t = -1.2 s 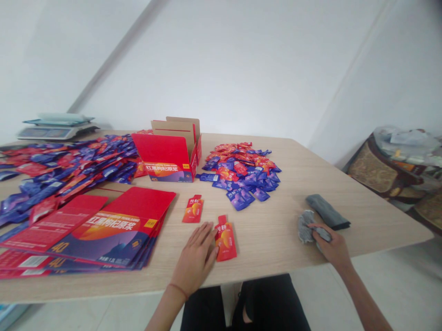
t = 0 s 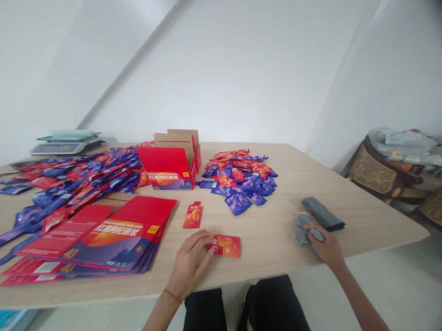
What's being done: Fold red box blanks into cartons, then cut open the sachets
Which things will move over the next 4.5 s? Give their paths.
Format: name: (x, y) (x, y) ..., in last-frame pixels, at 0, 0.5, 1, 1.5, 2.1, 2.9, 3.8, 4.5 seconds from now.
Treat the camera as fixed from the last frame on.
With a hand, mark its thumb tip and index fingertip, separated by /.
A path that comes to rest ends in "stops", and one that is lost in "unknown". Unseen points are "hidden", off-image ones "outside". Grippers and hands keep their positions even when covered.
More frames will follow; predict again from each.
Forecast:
red drink sachet: (225, 246) (225, 246) (233, 251) (237, 254) (235, 254) (235, 253) (237, 247) (236, 252)
crumpled grey cloth: (306, 229) (306, 228) (306, 228) (305, 228) (306, 229) (302, 230) (226, 261) (252, 230)
left hand: (211, 250)/(214, 243) (207, 250)/(214, 232) (226, 267)/(235, 259) (222, 270)/(228, 261) (209, 255)/(218, 242) (227, 283)/(228, 285) (225, 280)/(224, 283) (225, 281)/(227, 279)
right hand: (308, 232)/(304, 229) (308, 232)/(304, 228) (309, 232)/(304, 228) (308, 232)/(303, 228) (308, 233)/(305, 229) (303, 234)/(300, 227) (229, 259)/(223, 262) (254, 225)/(252, 226)

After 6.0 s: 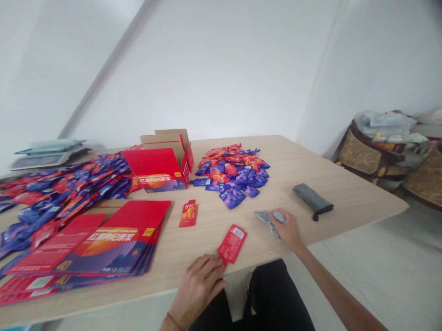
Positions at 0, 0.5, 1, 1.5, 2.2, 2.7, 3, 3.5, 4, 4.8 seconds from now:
crumpled grey cloth: (270, 219) (270, 219) (269, 220) (266, 218) (218, 249) (224, 230) (217, 252) (240, 217) (269, 213) (269, 213)
left hand: (227, 279)/(227, 270) (219, 261)/(219, 273) (220, 272)/(227, 264) (218, 273)/(224, 270) (217, 273)/(223, 274) (217, 273)/(224, 272) (217, 273)/(221, 277) (216, 273)/(224, 273) (217, 271)/(225, 269) (226, 254)/(232, 246)
right hand: (270, 214)/(270, 216) (270, 214)/(270, 216) (270, 215)/(270, 217) (265, 211)/(266, 212) (223, 250)/(218, 254) (228, 232)/(220, 230) (223, 254)/(218, 258) (246, 214)/(242, 215) (273, 215)/(270, 211) (274, 215)/(270, 211)

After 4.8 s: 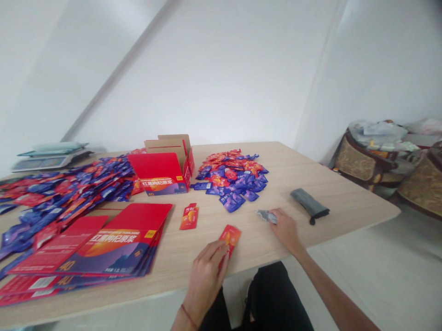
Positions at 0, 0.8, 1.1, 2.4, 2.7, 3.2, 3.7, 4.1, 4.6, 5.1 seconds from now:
red drink sachet: (229, 240) (220, 243) (221, 238) (216, 209) (210, 218) (216, 217) (226, 237) (232, 245) (234, 249) (228, 243)
left hand: (226, 255)/(232, 247) (236, 239)/(239, 231) (233, 238)/(237, 232) (198, 214)/(207, 209) (191, 223)/(204, 212) (205, 226)/(214, 217) (223, 257)/(230, 248) (225, 272)/(233, 264) (225, 282)/(233, 274) (220, 252)/(219, 243)

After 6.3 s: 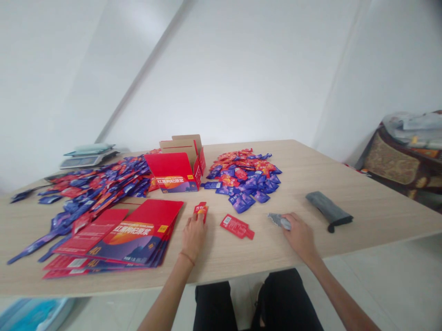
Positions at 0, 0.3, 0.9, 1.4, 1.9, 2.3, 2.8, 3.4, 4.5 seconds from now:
red drink sachet: (200, 214) (201, 211) (216, 252) (212, 249) (206, 249) (201, 250) (200, 249) (200, 253) (203, 251)
crumpled grey cloth: (280, 221) (280, 221) (280, 220) (279, 221) (277, 220) (238, 222) (199, 261) (205, 223) (207, 225)
left hand: (202, 222)/(204, 215) (196, 218)/(198, 218) (215, 228)/(217, 233) (221, 253)/(223, 250) (212, 281)/(215, 275) (205, 285)/(210, 276) stops
right hand: (285, 223)/(281, 218) (286, 223)/(281, 218) (285, 222)/(282, 218) (280, 222)/(281, 211) (279, 224)/(276, 216) (238, 225)/(236, 222) (203, 263)/(204, 267) (208, 224)/(205, 226) (208, 225)/(208, 228)

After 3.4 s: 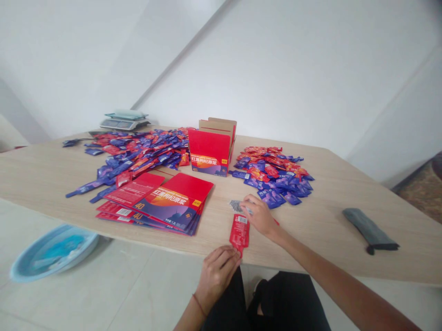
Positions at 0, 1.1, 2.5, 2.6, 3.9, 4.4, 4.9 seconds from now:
red drink sachet: (240, 233) (240, 232) (227, 228) stops
crumpled grey cloth: (239, 207) (236, 209) (242, 204) (234, 211) (216, 238) (222, 216) (236, 196)
left hand: (239, 261)/(244, 257) (238, 261)/(243, 256) (225, 253)/(229, 248) (226, 256)/(231, 250) stops
right hand: (242, 208)/(239, 209) (238, 209)/(236, 212) (245, 204)/(242, 205) (237, 210)/(234, 211) (221, 236)/(221, 238) (226, 219)/(226, 221) (242, 198)/(238, 200)

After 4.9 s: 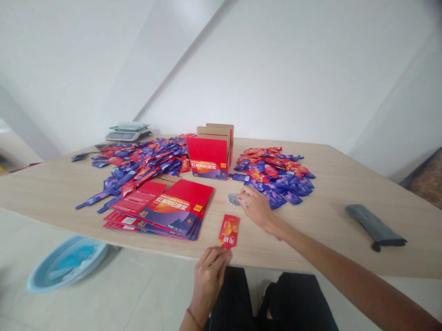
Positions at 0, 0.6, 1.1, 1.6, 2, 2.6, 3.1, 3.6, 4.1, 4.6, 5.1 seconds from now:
red drink sachet: (229, 232) (231, 232) (233, 228) (247, 231) (238, 230) (229, 232) (227, 234) (223, 235) (222, 231) (221, 220) (223, 219)
crumpled grey cloth: (235, 200) (322, 226) (322, 227) (321, 226) (322, 227) (324, 229) (324, 229) (324, 228) (324, 229) (322, 227) (321, 226)
left hand: (227, 258)/(234, 255) (227, 247)/(231, 245) (234, 236)/(228, 219) (237, 226)/(247, 216) (236, 259)/(242, 246) (223, 260)/(224, 257) (233, 242)/(218, 238) (229, 248)/(216, 235) (226, 243)/(216, 231) (219, 228)/(216, 220) (260, 217)/(273, 212)
right hand: (241, 201)/(238, 203) (325, 226)/(321, 226) (324, 228)/(321, 226) (326, 228)/(322, 226) (326, 229)/(323, 227) (327, 230)/(325, 228) (327, 230)/(325, 228) (327, 230)/(325, 228) stops

